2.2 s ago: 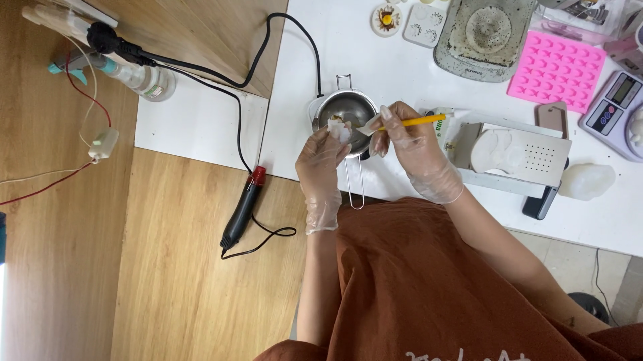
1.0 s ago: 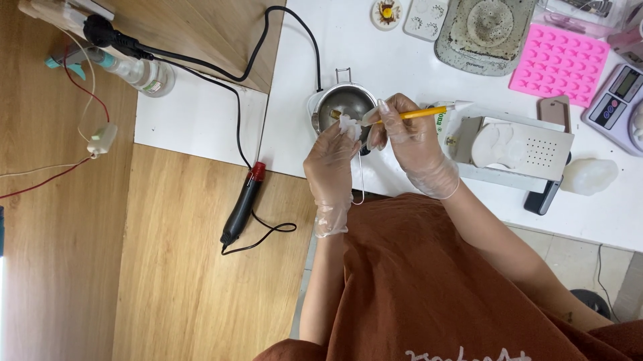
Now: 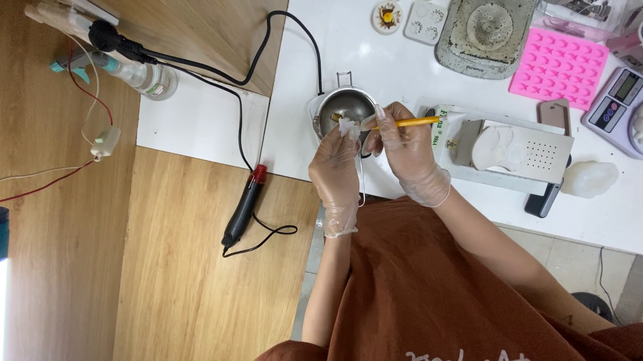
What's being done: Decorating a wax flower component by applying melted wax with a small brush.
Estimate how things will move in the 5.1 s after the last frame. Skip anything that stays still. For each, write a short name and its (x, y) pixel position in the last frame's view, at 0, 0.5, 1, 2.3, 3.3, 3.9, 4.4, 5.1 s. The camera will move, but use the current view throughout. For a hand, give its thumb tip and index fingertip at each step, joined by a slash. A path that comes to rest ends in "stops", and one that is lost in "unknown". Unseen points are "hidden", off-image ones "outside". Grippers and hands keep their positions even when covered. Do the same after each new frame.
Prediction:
right hand: (379, 114)/(375, 126) (390, 108)/(381, 123) (389, 108)/(378, 121) (385, 115)/(375, 128) (384, 105)/(377, 121) (374, 110)/(369, 127) (372, 117)/(371, 131) (388, 102)/(381, 122)

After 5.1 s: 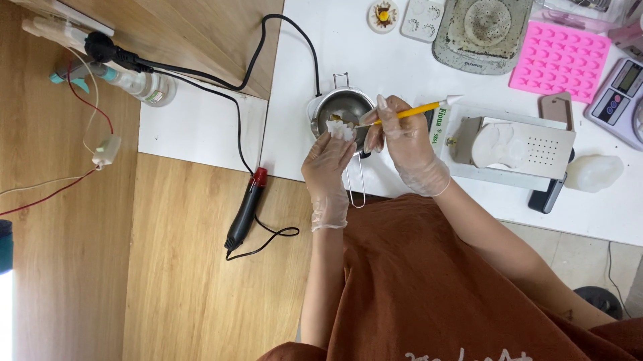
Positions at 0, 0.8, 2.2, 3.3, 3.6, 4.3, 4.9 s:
yellow-handled craft tool: (406, 113) (402, 122) (395, 133) (408, 117) stops
left hand: (336, 136)/(335, 128) (339, 132)/(339, 130) (344, 135)/(342, 131) (340, 133)/(346, 124) (344, 131)/(350, 122) (350, 128)/(352, 123) (349, 128)/(349, 123)
right hand: (382, 103)/(377, 123) (376, 110)/(370, 126) (368, 124)/(365, 136) (389, 105)/(373, 125) (386, 109)/(375, 126) (384, 110)/(374, 127) (389, 107)/(371, 124)

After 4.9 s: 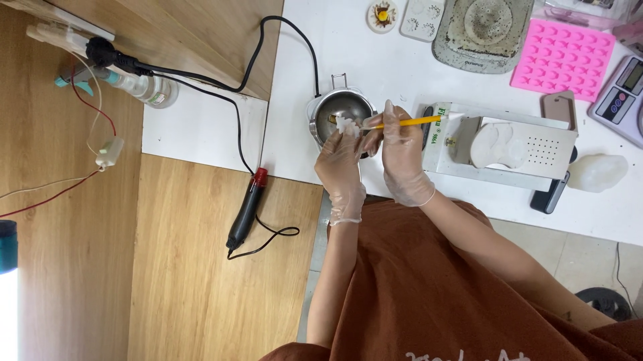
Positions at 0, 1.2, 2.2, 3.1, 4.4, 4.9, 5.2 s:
left hand: (349, 129)/(349, 124) (335, 131)/(340, 124) (344, 135)/(339, 134) (347, 134)/(341, 132) (342, 135)/(337, 126) (349, 139)/(343, 127) (349, 140)/(344, 130)
right hand: (388, 108)/(370, 125) (386, 108)/(371, 126) (378, 113)/(372, 130) (377, 115)/(373, 131) (392, 103)/(374, 125) (383, 103)/(373, 123) (378, 105)/(370, 124)

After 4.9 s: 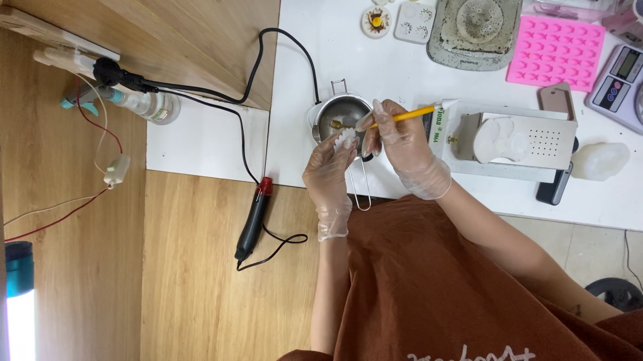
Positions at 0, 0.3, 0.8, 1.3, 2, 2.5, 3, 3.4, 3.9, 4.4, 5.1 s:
yellow-handled craft tool: (404, 116) (400, 118) (396, 123) (417, 111) (408, 120) (406, 117) (405, 114) (397, 115) (394, 113) (404, 114) (402, 115)
right hand: (378, 107)/(370, 127) (374, 109)/(367, 128) (367, 121)/(363, 136) (396, 98)/(378, 123) (379, 112)/(368, 132) (376, 108)/(369, 130) (373, 110)/(366, 130) (369, 111)/(362, 132) (368, 111)/(361, 131) (377, 107)/(368, 128) (372, 112)/(366, 130)

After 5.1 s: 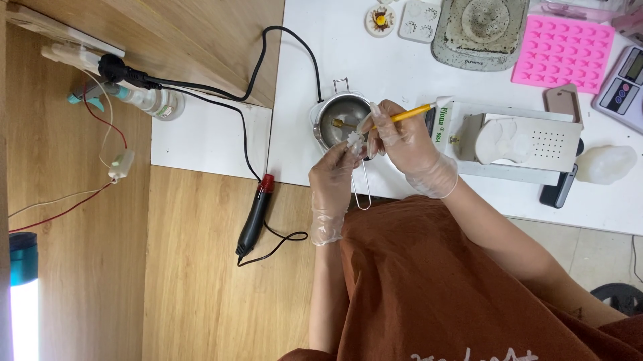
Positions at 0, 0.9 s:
white wax flower: (355, 142) (337, 138)
yellow-handled craft tool: (404, 115) (402, 135)
left hand: (353, 150)/(351, 140) (310, 144)/(332, 139)
right hand: (374, 112)/(367, 130) (379, 128)/(370, 137)

